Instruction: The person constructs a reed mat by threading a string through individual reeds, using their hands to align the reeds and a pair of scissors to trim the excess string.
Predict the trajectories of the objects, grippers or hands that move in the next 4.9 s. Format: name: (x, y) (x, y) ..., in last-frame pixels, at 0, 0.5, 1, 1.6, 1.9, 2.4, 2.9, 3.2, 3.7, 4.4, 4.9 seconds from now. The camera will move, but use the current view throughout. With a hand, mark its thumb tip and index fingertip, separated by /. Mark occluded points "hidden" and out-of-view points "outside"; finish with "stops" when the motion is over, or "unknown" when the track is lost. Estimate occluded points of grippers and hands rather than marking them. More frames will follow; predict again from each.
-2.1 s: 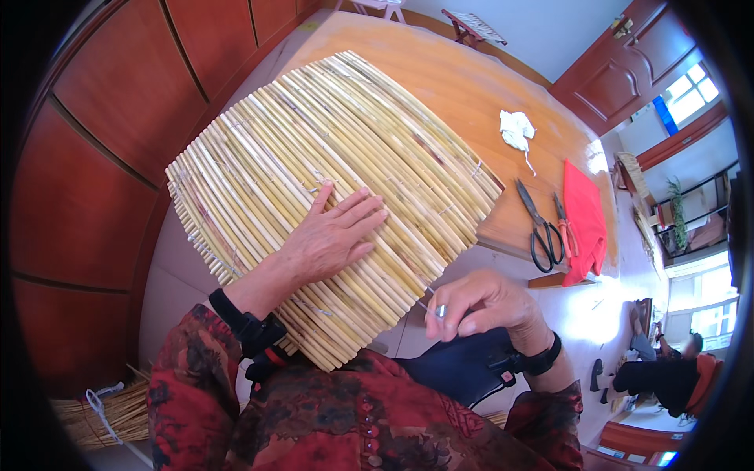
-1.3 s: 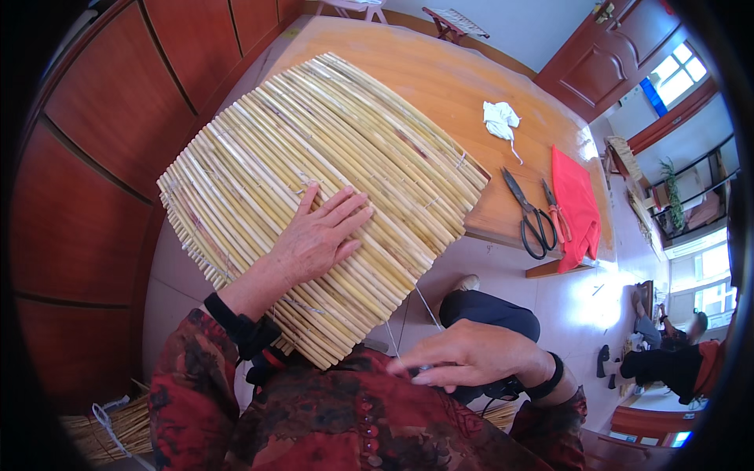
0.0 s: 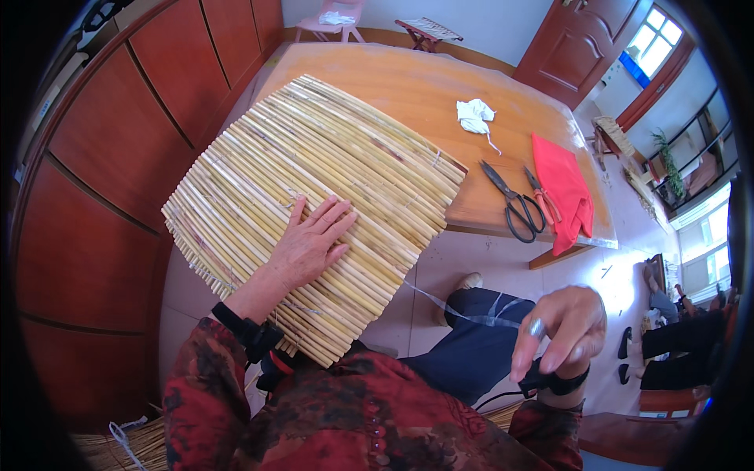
reed mat: (306, 206) (316, 206) (327, 207) (324, 208) (338, 210) (275, 139) (314, 165) (310, 183) (310, 216) (292, 243) (290, 230)
thin white string: (454, 311) (471, 282) (509, 296) (485, 311) (481, 299) (369, 303) (365, 352) (357, 321) (473, 258) hidden hidden
left hand: (345, 247)/(352, 215) (392, 306)/(389, 249) (374, 294)/(372, 257) (359, 283)/(360, 252) (358, 283)/(360, 251) (226, 290)/(213, 228) (264, 362)/(255, 317) (287, 355)/(297, 310) (327, 338)/(332, 308) (343, 344)/(340, 309) (375, 277)/(375, 240)
right hand: (583, 340)/(553, 358) (591, 275)/(565, 274) (563, 291)/(555, 256) (550, 323)/(556, 302) (527, 352)/(528, 342) (496, 309)/(485, 292) (323, 277)/(297, 287) (407, 251)/(386, 268) (536, 273)/(533, 269) (403, 269)/(400, 266) (398, 295)/(400, 290)

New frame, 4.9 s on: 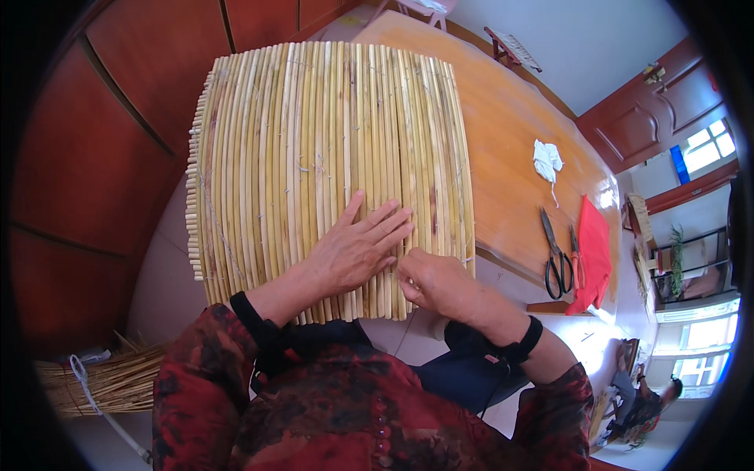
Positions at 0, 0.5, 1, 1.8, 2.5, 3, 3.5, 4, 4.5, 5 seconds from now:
reed mat: (328, 177) (329, 180) (326, 177) (339, 175) (347, 174) (344, 177) (349, 181) (353, 184) stops
thin white string: hidden hidden hidden hidden (394, 335) (398, 346) (420, 350) (440, 389) (528, 417) (593, 389)
right hand: (407, 287)/(410, 283) (406, 273)/(408, 267) (405, 287)/(409, 280) (402, 315)/(404, 307) (385, 330)/(380, 325) (419, 362)/(404, 360) (443, 390)/(417, 368) (454, 457)/(422, 432) outside/(522, 465) (648, 303)/(623, 290)

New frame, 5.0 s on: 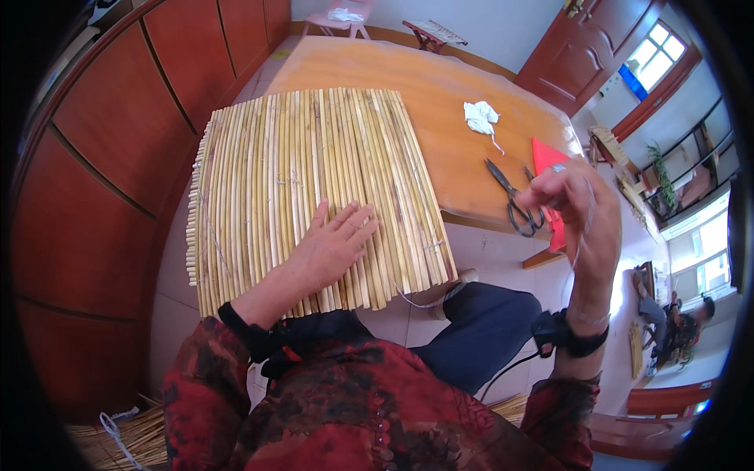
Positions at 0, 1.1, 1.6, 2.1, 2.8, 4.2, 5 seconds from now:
reed mat: (312, 191) (319, 190) (344, 168) (343, 193) (443, 139) (394, 132) (386, 141)
thin white string: (565, 283) (510, 162) (512, 83) (430, 240) (430, 240) (387, 127) (380, 216)
left hand: (362, 258)/(372, 223) (374, 304)/(378, 264) (423, 130)/(431, 150) (233, 170)/(234, 152) (306, 221)/(332, 175) (331, 218)/(358, 180) (323, 216)/(350, 181)
right hand: (575, 175)/(550, 179) (479, 14)/(466, 19) outside (450, 260)/(452, 267) (497, 162)/(457, 163) (394, 169)/(384, 177) (439, 176)/(426, 183)

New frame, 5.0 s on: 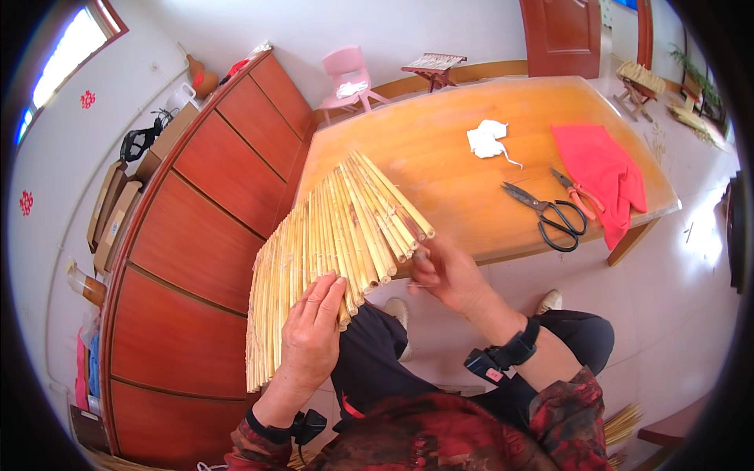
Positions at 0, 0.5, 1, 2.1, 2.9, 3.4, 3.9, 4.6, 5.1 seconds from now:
reed mat: (324, 253) (314, 263) (313, 279) (313, 275) (314, 277) (313, 272) (327, 261) (322, 265) (327, 270)
thin white string: (415, 283) (502, 284) (552, 323) (496, 323) (460, 314) (462, 322) (464, 330) (445, 324) (445, 308)
left hand: (329, 311)/(337, 280) (341, 314)/(347, 289) (376, 341)/(381, 317) (390, 376)/(389, 336) (388, 376)/(390, 336) (388, 375)/(392, 337) (365, 361)/(388, 344) (403, 343)/(407, 319) (414, 324)/(415, 319)
right hand: (424, 241)/(415, 252) (581, 290)/(583, 288) (638, 298)/(637, 275) (443, 306)/(442, 300) (437, 312)/(438, 305) (431, 309)/(429, 305) (445, 331)/(449, 334) (425, 332)/(427, 332) (431, 301)/(428, 311)

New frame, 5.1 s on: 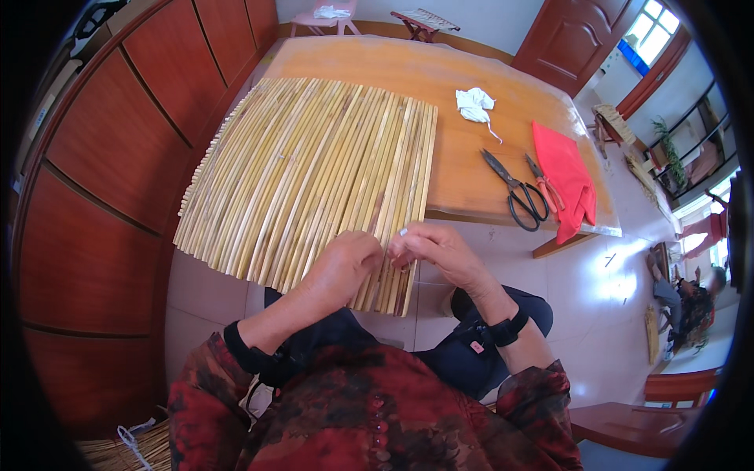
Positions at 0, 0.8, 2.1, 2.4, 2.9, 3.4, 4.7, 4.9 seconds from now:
thin white string: (388, 253) (399, 253) (434, 244) (423, 267) (398, 279) (443, 253) (459, 289) (457, 284)
left hand: (378, 265)/(379, 260) (393, 224)/(384, 227) (402, 252)/(399, 249) (426, 234)/(435, 224) (431, 237)/(453, 217) (372, 298)/(371, 236) (356, 307)/(379, 275) (369, 328)/(386, 279)
right hand: (409, 243)/(399, 253) (386, 256)/(383, 254) (478, 251)/(470, 234) (482, 227)/(473, 207) (372, 269)/(367, 259) (530, 193)/(502, 197) (631, 301)/(625, 297) (638, 307)/(631, 303)

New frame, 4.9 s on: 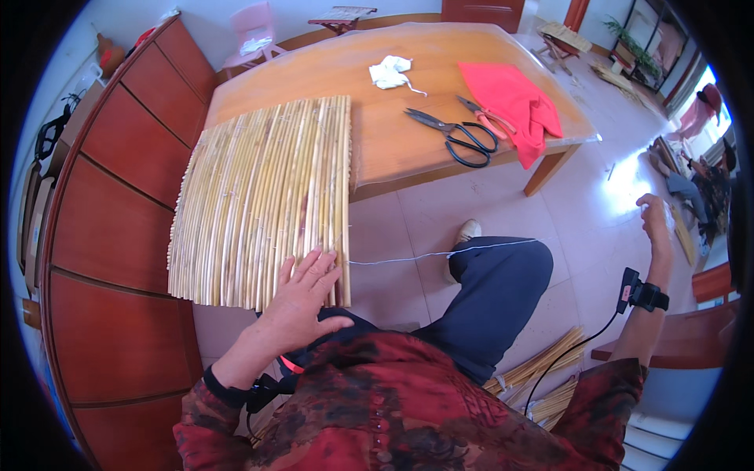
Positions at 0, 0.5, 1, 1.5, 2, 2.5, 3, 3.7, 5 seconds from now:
thin white string: (454, 252) (474, 270) (480, 227) (361, 148) (397, 151) (193, 325) (290, 340) (277, 331) (277, 331)
left hand: (342, 319)/(339, 267) (404, 252)/(400, 253) (429, 209)/(438, 214) (232, 155)/(247, 155) (169, 212)/(177, 206) (88, 342)/(84, 327) (213, 390)/(204, 391) (227, 296)/(228, 285) (272, 315)/(263, 295)
right hand: (648, 207)/(640, 206) (654, 237)/(646, 230) (563, 196)/(553, 174) (497, 165)/(489, 173) (492, 38)/(479, 40) (387, 196)/(388, 203) (368, 171)/(371, 181) (346, 212)/(355, 224) (350, 210)/(344, 218)

